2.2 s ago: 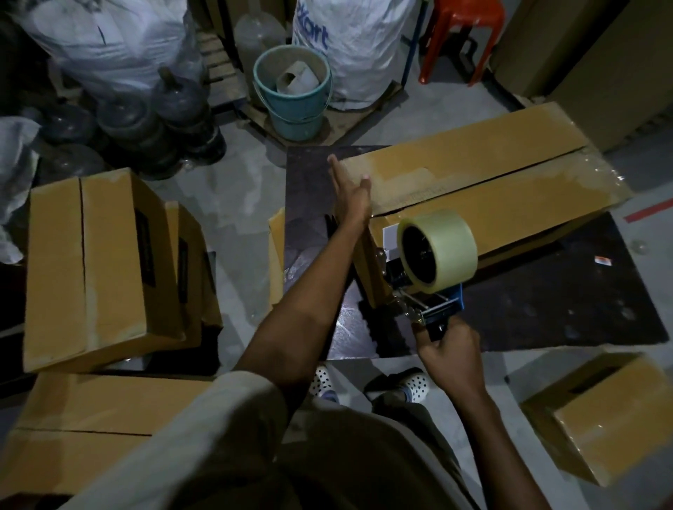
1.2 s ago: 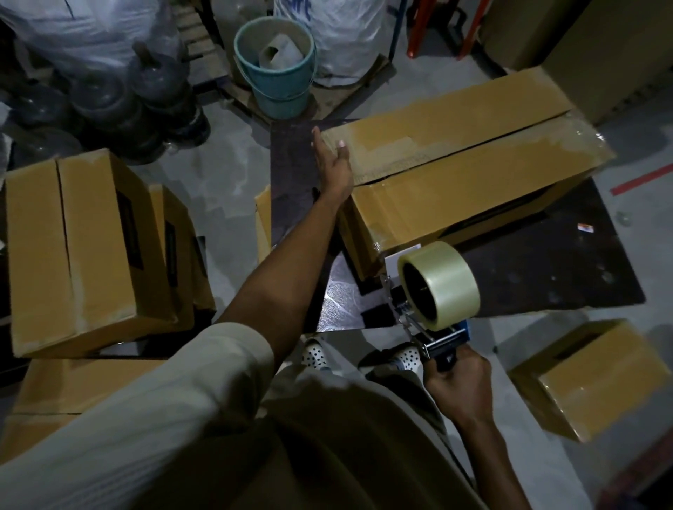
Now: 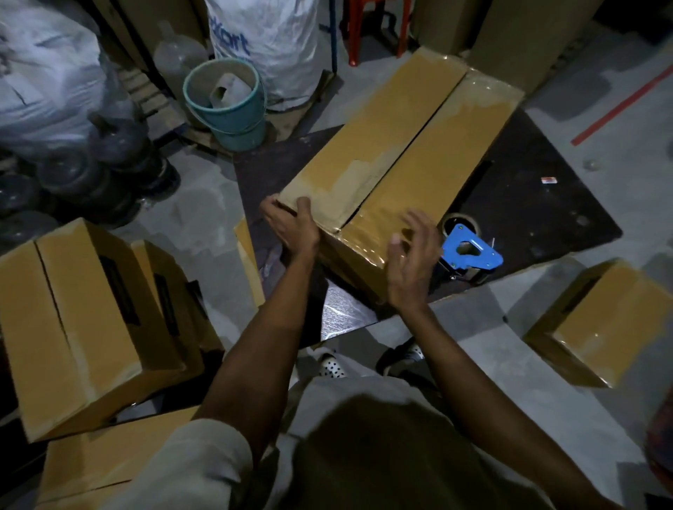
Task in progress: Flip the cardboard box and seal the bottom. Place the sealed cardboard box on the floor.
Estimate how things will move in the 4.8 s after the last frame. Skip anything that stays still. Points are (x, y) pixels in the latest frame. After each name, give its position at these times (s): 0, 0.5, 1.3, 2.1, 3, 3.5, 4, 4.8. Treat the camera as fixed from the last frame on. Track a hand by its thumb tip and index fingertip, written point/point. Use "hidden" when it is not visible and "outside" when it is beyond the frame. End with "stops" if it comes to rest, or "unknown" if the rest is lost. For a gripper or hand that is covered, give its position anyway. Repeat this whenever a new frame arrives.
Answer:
long cardboard box with torn patches: (400, 170) (376, 174) (370, 170) (364, 167) (633, 185) outside (626, 355) (615, 324)
left hand: (305, 200)/(284, 198) (303, 226)/(278, 221) (279, 205)/(282, 211) (271, 202)/(289, 195) (573, 143)/(586, 127) outside outside (626, 353)/(623, 350)
right hand: (397, 233)/(401, 216) (441, 247)/(435, 244) (400, 243)/(393, 221) (405, 226)/(431, 220) outside outside outside (647, 388)/(657, 396)

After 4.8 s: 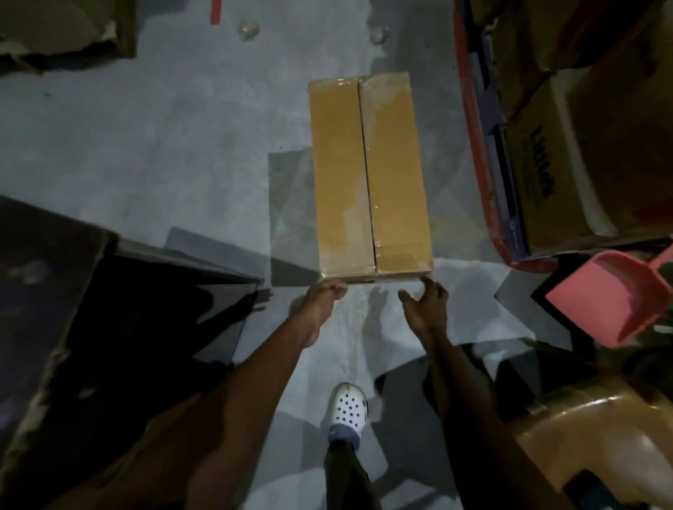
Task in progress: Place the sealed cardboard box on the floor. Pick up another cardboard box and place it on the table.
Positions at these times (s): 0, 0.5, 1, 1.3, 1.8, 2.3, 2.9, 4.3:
left hand: (344, 291)/(346, 281) outside outside unknown
right hand: (401, 293)/(422, 281) outside/(111, 477) outside unknown

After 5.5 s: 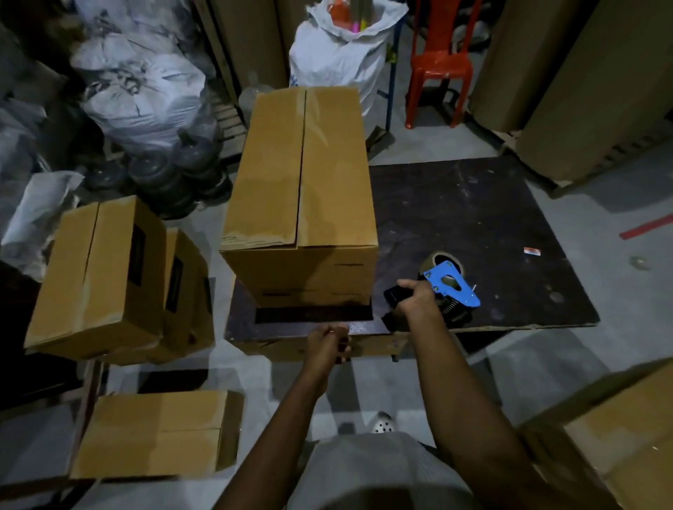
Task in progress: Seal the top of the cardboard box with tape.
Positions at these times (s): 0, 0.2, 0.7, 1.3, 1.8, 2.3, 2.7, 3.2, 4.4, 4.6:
blue tape dispenser: (446, 286) (450, 288) (459, 277) (430, 293) (414, 270) (396, 268) (323, 241) (269, 123) (295, 68) (300, 68)
left hand: (343, 332)/(349, 334) (358, 328)/(367, 330) (440, 316)/(424, 325) (373, 257)/(390, 304) (356, 280)/(370, 279) (334, 254)/(346, 263) (273, 231)/(272, 238) (259, 134)/(265, 140) (307, 72)/(300, 75) (310, 75)/(302, 80)
right hand: (398, 287)/(398, 286) (409, 288)/(422, 292) (422, 341)/(409, 311) (391, 359)/(397, 345) (380, 361)/(387, 339) (359, 316)/(371, 345) (314, 299)/(326, 302) (277, 196)/(284, 217) (294, 117)/(293, 124) (299, 116)/(297, 120)

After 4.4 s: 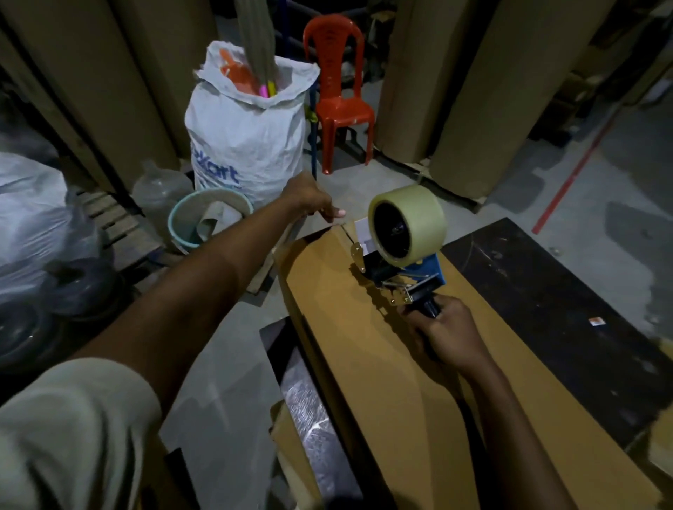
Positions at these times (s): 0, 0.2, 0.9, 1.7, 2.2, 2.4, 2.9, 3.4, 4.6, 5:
blue tape dispenser: (402, 250) (397, 242) (386, 246) (429, 299) (423, 298) (424, 296) (487, 366) (488, 369) (562, 477) (568, 487)
left hand: (349, 214)/(328, 215) (344, 213)/(327, 217) (340, 218)/(327, 246) (353, 242)/(353, 223) (356, 271)/(367, 250) (364, 290)/(379, 275) (365, 291)/(382, 277) (384, 307)/(393, 284) (461, 427)/(471, 403) (470, 442)/(474, 422)
right hand: (402, 309)/(413, 326) (400, 300)/(405, 311) (392, 299)/(401, 314) (440, 365)/(448, 372) (438, 363)/(445, 373) (438, 363)/(446, 373) (498, 448)/(495, 448) (501, 455)/(505, 460) outside outside

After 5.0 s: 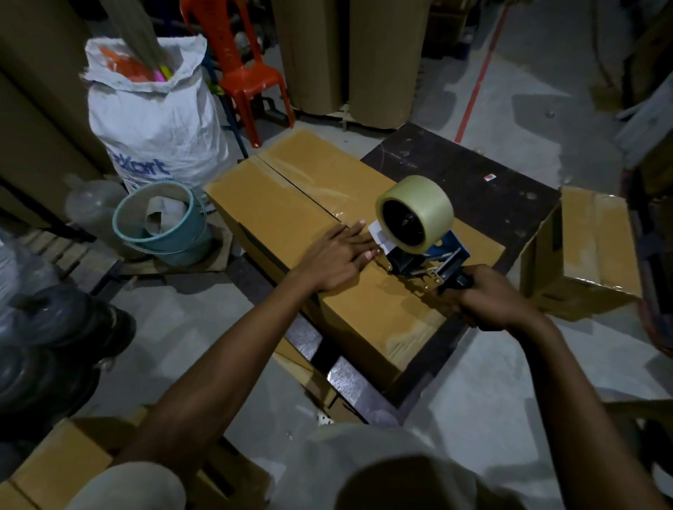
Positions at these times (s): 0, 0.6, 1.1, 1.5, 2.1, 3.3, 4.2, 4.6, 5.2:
blue tape dispenser: (419, 237) (487, 286) (495, 290) (532, 321) (571, 355) (538, 380) (529, 208) (511, 219) (442, 173)
long brown cardboard box: (347, 247) (347, 247) (347, 247) (347, 247) (347, 247) (347, 247) (347, 247) (347, 247) (375, 247)
left hand: (371, 251)/(378, 245) (371, 255)/(384, 236) (439, 345)/(437, 285) (441, 343)/(440, 280) (453, 336)/(457, 286) (478, 311)/(446, 294) (450, 313)/(449, 295) (373, 220)/(370, 206) (367, 224)/(374, 208)
right hand: (439, 294)/(450, 302) (510, 346)/(517, 350) (513, 352)/(521, 357) (541, 384)/(561, 398) (575, 421)/(609, 446) (539, 439)/(555, 456) (463, 256)/(459, 266) (453, 239)/(452, 249) (388, 200)/(389, 210)

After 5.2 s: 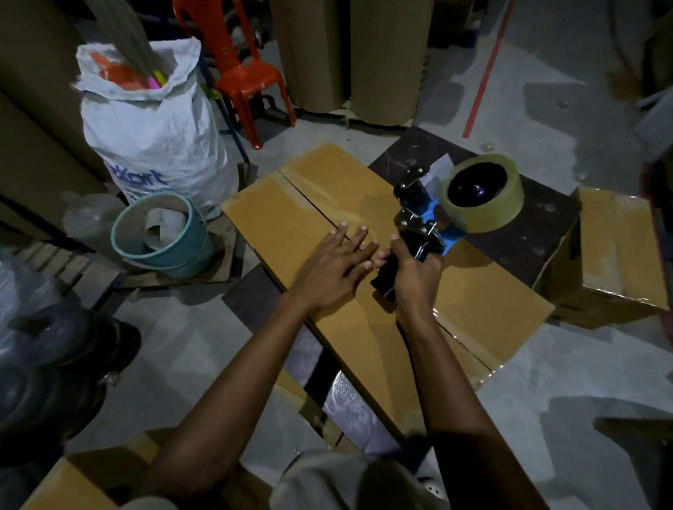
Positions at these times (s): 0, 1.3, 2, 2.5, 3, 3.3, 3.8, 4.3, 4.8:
blue tape dispenser: (452, 208) (459, 195) (486, 256) (600, 292) (654, 359) (654, 359) (638, 345) (595, 240) (546, 196)
long brown cardboard box: (379, 279) (371, 265) (348, 265) (332, 265) stops
left hand: (369, 263)/(376, 242) (247, 187)/(230, 211) (334, 246)/(338, 266) (479, 313)/(504, 323) (521, 355)/(557, 360) (535, 324)/(550, 340) (514, 206)/(500, 205) (511, 154)/(497, 148) (474, 156)/(467, 152)
right hand: (392, 238)/(393, 248) (421, 244)/(420, 248) (455, 326)/(454, 330) (543, 374)/(546, 387) (597, 431)/(602, 448) (605, 431)/(607, 439) (606, 412)/(626, 419) (572, 308)/(585, 319) (536, 253)/(546, 266)

